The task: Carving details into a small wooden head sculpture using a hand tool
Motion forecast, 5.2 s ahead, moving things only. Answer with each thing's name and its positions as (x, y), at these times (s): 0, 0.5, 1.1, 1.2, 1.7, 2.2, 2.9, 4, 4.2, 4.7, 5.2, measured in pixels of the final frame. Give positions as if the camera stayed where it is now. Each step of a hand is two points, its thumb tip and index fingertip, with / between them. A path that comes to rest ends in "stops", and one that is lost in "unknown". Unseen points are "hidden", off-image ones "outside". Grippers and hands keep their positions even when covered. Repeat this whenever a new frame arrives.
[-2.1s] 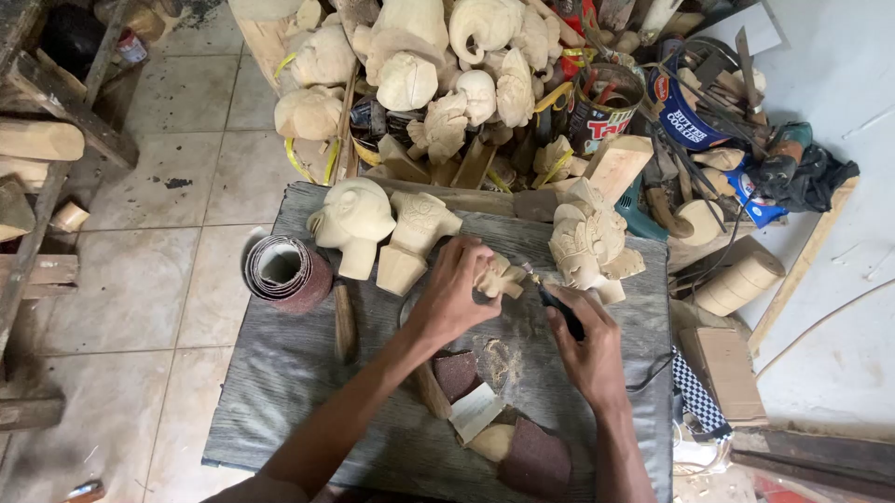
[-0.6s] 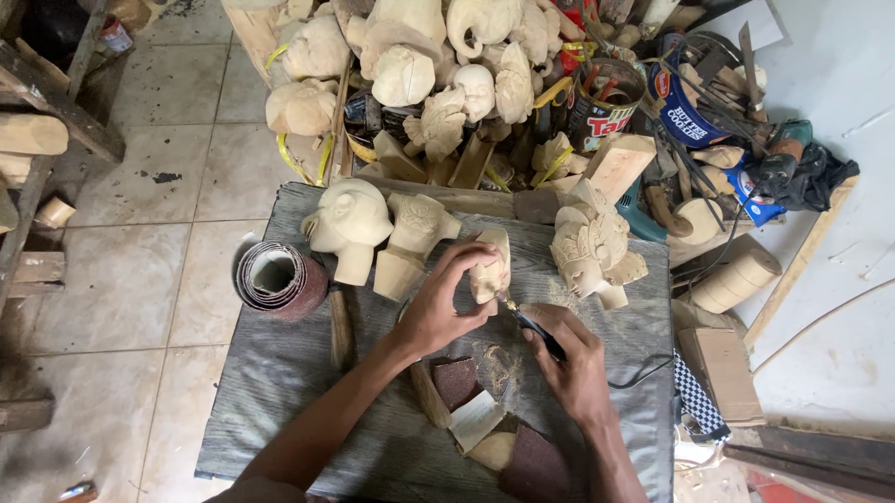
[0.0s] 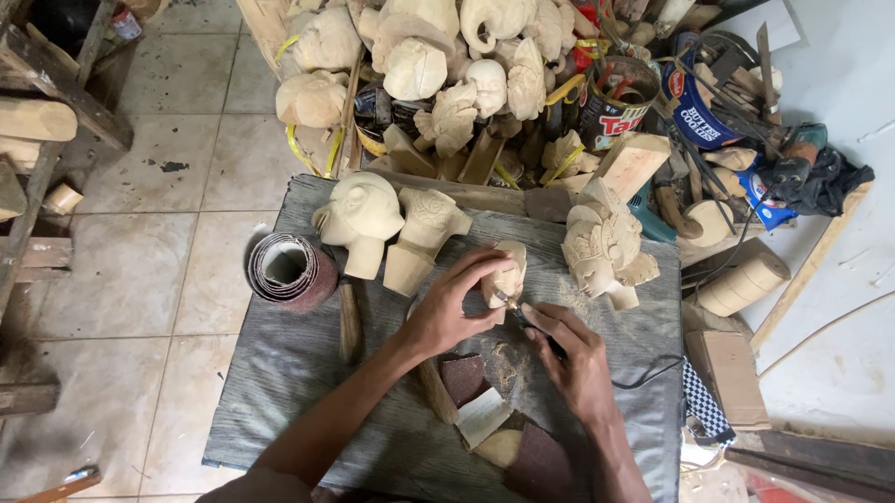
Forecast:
small carved wooden head: (505, 274) (509, 270) (512, 267) (511, 267) (515, 268) (514, 268) (498, 255) (496, 254) (491, 256) (488, 278) (495, 281)
black corded rotary tool: (541, 333) (542, 333) (544, 333) (542, 333) (544, 334) (541, 333) (544, 328) (542, 327) (557, 322) (547, 322) (546, 322)
left hand: (507, 313)/(508, 258) (505, 311)/(513, 260) (504, 310)/(515, 261) (503, 312)/(514, 262) (505, 309)/(522, 264) (503, 309)/(519, 263) (506, 298)/(500, 253) (504, 299)/(494, 249) (502, 298)/(490, 252) (506, 295)/(495, 247) (518, 318)/(509, 253)
right hand: (533, 333)/(526, 307) (531, 336)/(524, 311) (530, 335)/(524, 307) (529, 337)/(523, 312) (530, 336)/(523, 312) (529, 337)/(520, 311) (535, 329)/(531, 304) (531, 332)/(524, 306) (549, 324)/(546, 300) (539, 328)/(533, 303) (539, 325)/(533, 300)

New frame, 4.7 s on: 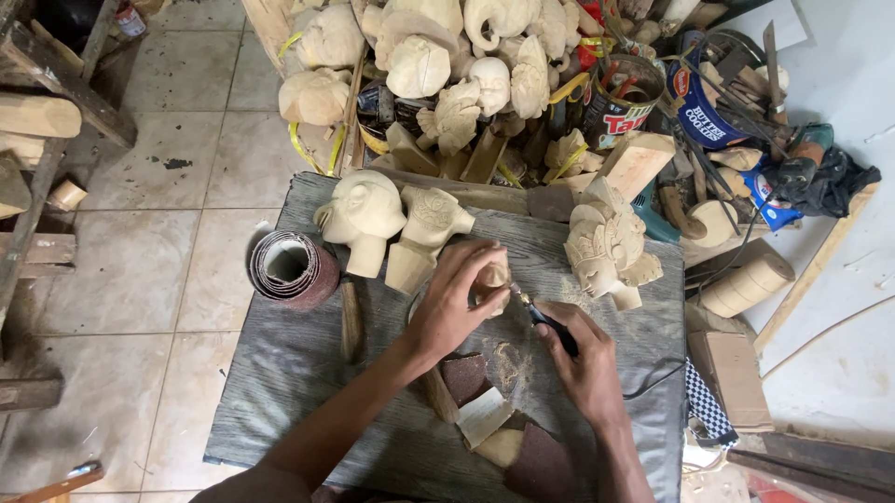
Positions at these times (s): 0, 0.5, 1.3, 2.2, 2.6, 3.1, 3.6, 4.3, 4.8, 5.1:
small carved wooden head: (491, 278) (497, 281) (497, 273) (507, 280) stops
left hand: (508, 295)/(498, 247) (520, 318)/(511, 253) (519, 324)/(496, 240) (507, 319)/(524, 256) (504, 316)/(525, 255) (500, 319)/(526, 255) (481, 303)/(518, 248) (477, 308)/(510, 258) (482, 308)/(516, 254) (481, 309)/(517, 254)

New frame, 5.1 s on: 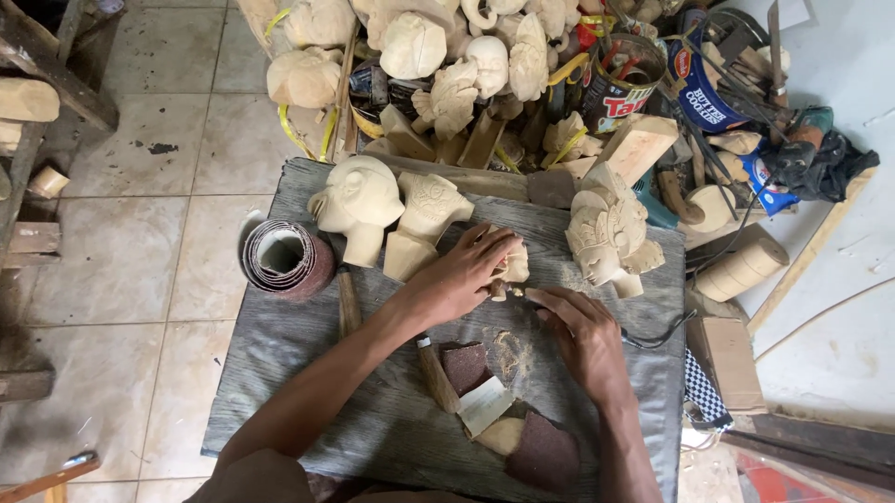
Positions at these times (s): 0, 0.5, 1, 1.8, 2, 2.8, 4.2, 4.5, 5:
left hand: (483, 298)/(521, 241) (483, 294)/(522, 238) (481, 294)/(521, 242) (479, 293)/(518, 247) (481, 293)/(517, 248) (478, 288)/(513, 234) (468, 278)/(511, 239) (465, 277)/(513, 238) (463, 285)/(491, 236)

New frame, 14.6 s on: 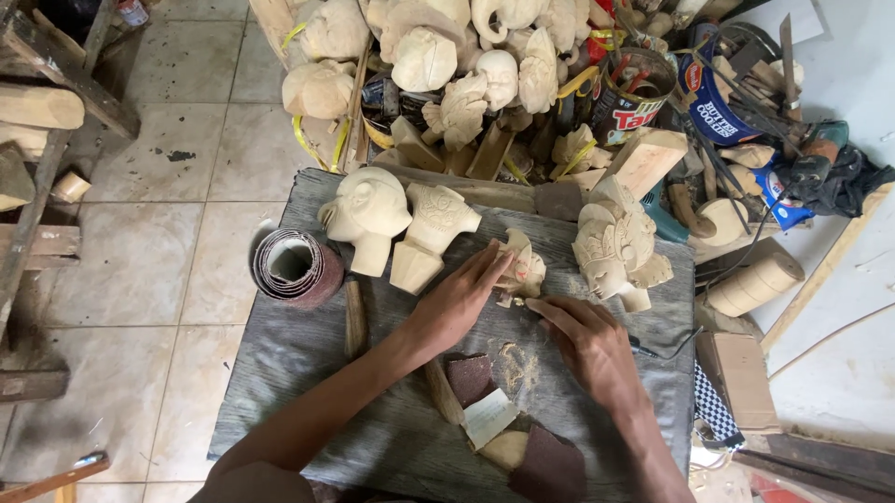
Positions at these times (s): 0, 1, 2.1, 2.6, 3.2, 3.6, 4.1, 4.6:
left hand: (469, 298)/(512, 251) (490, 298)/(511, 251) (497, 290)/(516, 261) (494, 287)/(506, 260) (493, 286)/(507, 258) (493, 286)/(505, 258) (494, 287)/(507, 257) (497, 290)/(500, 265)
right hand: (541, 322)/(529, 304) (543, 341)/(535, 308) (547, 328)/(537, 306) (545, 327)/(533, 305) (544, 331)/(535, 309) (539, 335)/(527, 312) (547, 332)/(539, 305) (547, 331)/(538, 307)

